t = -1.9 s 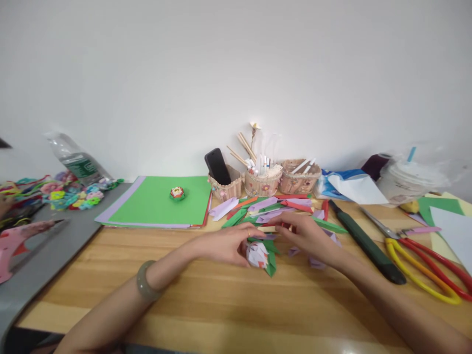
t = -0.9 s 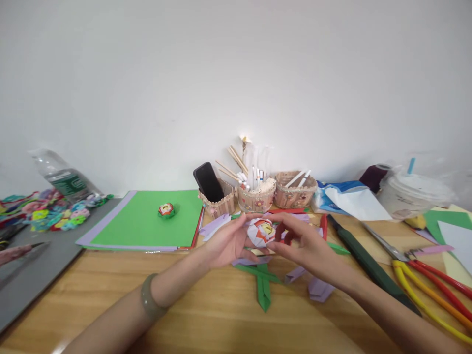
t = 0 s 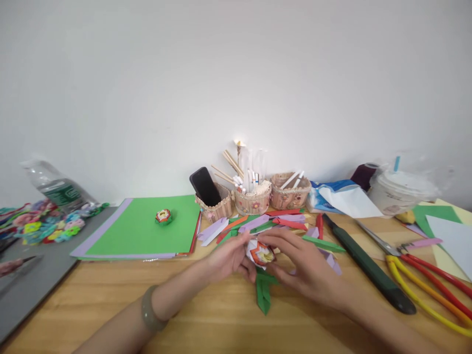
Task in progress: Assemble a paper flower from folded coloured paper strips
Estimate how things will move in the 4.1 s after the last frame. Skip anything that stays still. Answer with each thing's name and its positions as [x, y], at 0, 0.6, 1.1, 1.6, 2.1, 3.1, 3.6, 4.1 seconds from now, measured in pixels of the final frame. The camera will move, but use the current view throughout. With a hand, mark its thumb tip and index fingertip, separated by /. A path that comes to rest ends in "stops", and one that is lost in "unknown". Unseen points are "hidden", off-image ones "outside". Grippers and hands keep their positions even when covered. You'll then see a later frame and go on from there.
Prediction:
white and orange paper flower: [260, 253] [257, 238] [257, 238] [258, 242] [257, 242] [259, 245] [260, 246] [262, 251]
left hand: [249, 232]/[264, 247] [256, 248]/[252, 227] [261, 251]/[253, 228] [264, 255]/[255, 232] [265, 255]/[255, 233] [267, 262]/[256, 236] [266, 262]/[255, 236] [272, 272]/[258, 240]
right hand: [275, 260]/[255, 240] [273, 254]/[267, 254] [269, 251]/[268, 253] [265, 255]/[266, 261] [271, 251]/[265, 260] [265, 255]/[271, 264] [266, 256]/[270, 269] [265, 266]/[275, 272]

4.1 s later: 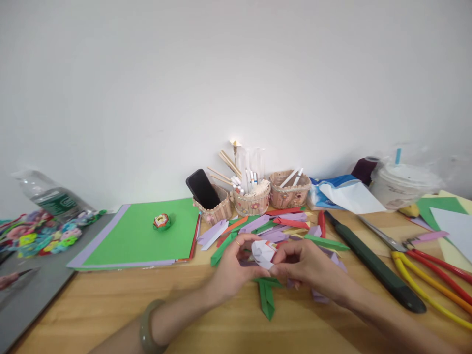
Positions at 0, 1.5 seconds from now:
white and orange paper flower: [263, 254] [255, 247]
left hand: [274, 276]/[259, 242] [268, 260]/[248, 240]
right hand: [267, 270]/[278, 276] [281, 267]/[266, 255]

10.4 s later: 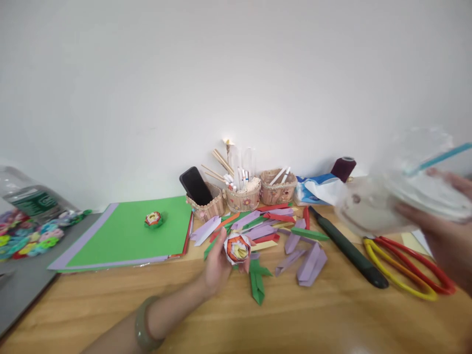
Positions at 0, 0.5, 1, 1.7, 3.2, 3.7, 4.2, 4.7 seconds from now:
white and orange paper flower: [237, 248] [237, 249] [246, 247] [243, 232] [250, 239] [249, 239] [250, 240] [252, 242]
left hand: [229, 227]/[253, 246] [227, 227]/[253, 247] [232, 229]/[256, 245] [247, 241]/[239, 222] [251, 248]/[256, 233] [251, 248]/[255, 232] [251, 249]/[254, 234] [253, 256]/[258, 238]

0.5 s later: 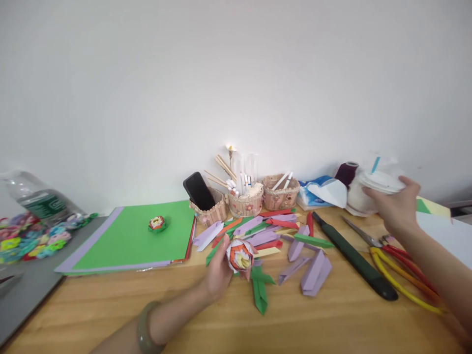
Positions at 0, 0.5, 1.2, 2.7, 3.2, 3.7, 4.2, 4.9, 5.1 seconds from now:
white and orange paper flower: [240, 256] [249, 254] [246, 238] [253, 246] [252, 245] [253, 246] [255, 249] stops
left hand: [230, 233]/[256, 254] [235, 235]/[259, 252] [250, 247]/[242, 228] [254, 255]/[259, 240] [254, 255]/[258, 238] [254, 256]/[257, 240] [256, 263]/[261, 245] stops

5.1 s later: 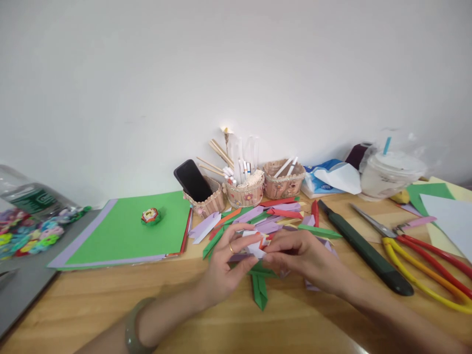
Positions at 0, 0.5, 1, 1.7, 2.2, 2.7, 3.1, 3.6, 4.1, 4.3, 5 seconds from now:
left hand: [254, 258]/[262, 239] [253, 256]/[260, 235] [254, 253]/[259, 238] [256, 253]/[259, 237] [256, 252]/[257, 235] [259, 256]/[259, 238] [262, 266]/[263, 245] [263, 268]/[264, 247] [263, 266]/[263, 245] [262, 262]/[261, 238] [263, 266]/[267, 244]
right hand: [261, 256]/[264, 271] [262, 252]/[259, 262] [259, 257]/[256, 266] [268, 252]/[259, 260] [266, 247]/[258, 254] [260, 252]/[264, 265] [261, 261]/[269, 269] [261, 262]/[269, 270] [260, 259]/[268, 266] [261, 251]/[269, 258] [261, 262]/[269, 267]

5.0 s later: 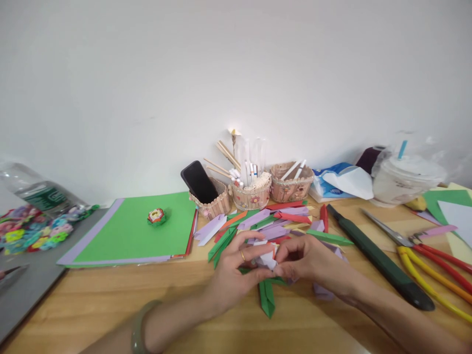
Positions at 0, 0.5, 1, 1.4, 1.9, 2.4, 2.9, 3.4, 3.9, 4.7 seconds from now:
white and orange paper flower: [266, 256] [266, 254] [258, 244] [258, 247] [256, 246] [255, 241] [262, 250] [262, 250] [257, 238] [252, 234]
left hand: [272, 273]/[275, 249] [271, 270]/[275, 249] [263, 256]/[264, 236] [263, 261]/[266, 241] [261, 256]/[264, 237] [256, 249]/[258, 231] [251, 242]/[258, 229] [249, 234]/[268, 250] [252, 242]/[252, 222] [255, 243]/[246, 223]
right hand: [270, 269]/[278, 274] [268, 268]/[279, 272] [274, 249]/[268, 253] [269, 254]/[272, 259] [280, 259]/[273, 255] [279, 266]/[261, 251] [278, 248]/[268, 227] [279, 255]/[266, 247] [284, 252]/[274, 244] [272, 252]/[258, 241]

